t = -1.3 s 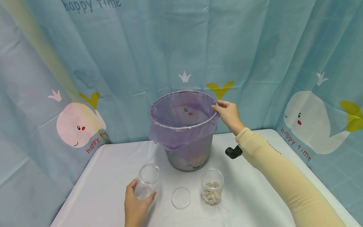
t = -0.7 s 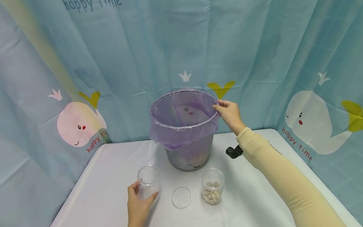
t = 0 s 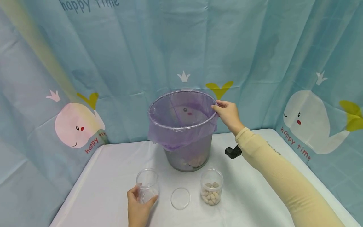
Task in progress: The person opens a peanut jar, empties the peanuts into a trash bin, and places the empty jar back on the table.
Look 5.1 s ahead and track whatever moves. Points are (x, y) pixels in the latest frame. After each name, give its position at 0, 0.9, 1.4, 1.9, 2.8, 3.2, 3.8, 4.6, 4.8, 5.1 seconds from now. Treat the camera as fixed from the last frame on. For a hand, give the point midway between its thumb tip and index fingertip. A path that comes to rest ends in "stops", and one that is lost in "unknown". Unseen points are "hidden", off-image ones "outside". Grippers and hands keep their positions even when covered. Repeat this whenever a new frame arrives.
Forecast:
left hand: (143, 193) (141, 196) (141, 196) (140, 204) (155, 219) (168, 218) (184, 212) (195, 202) (198, 199) (201, 197)

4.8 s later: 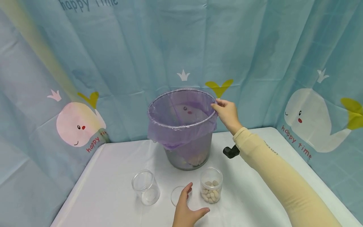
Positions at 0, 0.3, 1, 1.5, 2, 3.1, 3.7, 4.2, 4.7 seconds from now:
clear plastic jar of peanuts: (211, 187) (211, 187) (211, 187) (210, 186) (210, 186) (207, 186) (197, 184) (191, 186) (186, 187)
clear round jar lid: (212, 177) (212, 177) (212, 177) (211, 177) (211, 178) (209, 178) (200, 176) (194, 178) (190, 179)
left hand: (197, 198) (201, 196) (205, 192) (207, 189) (208, 190) (205, 189) (195, 188) (188, 189) (182, 190)

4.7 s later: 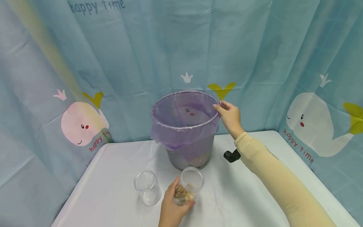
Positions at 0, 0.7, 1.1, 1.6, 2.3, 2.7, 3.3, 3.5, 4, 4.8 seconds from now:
right hand: (215, 102) (224, 119) (222, 136) (222, 151) (216, 164) (208, 168) (198, 172) (196, 172) (193, 176) (192, 177)

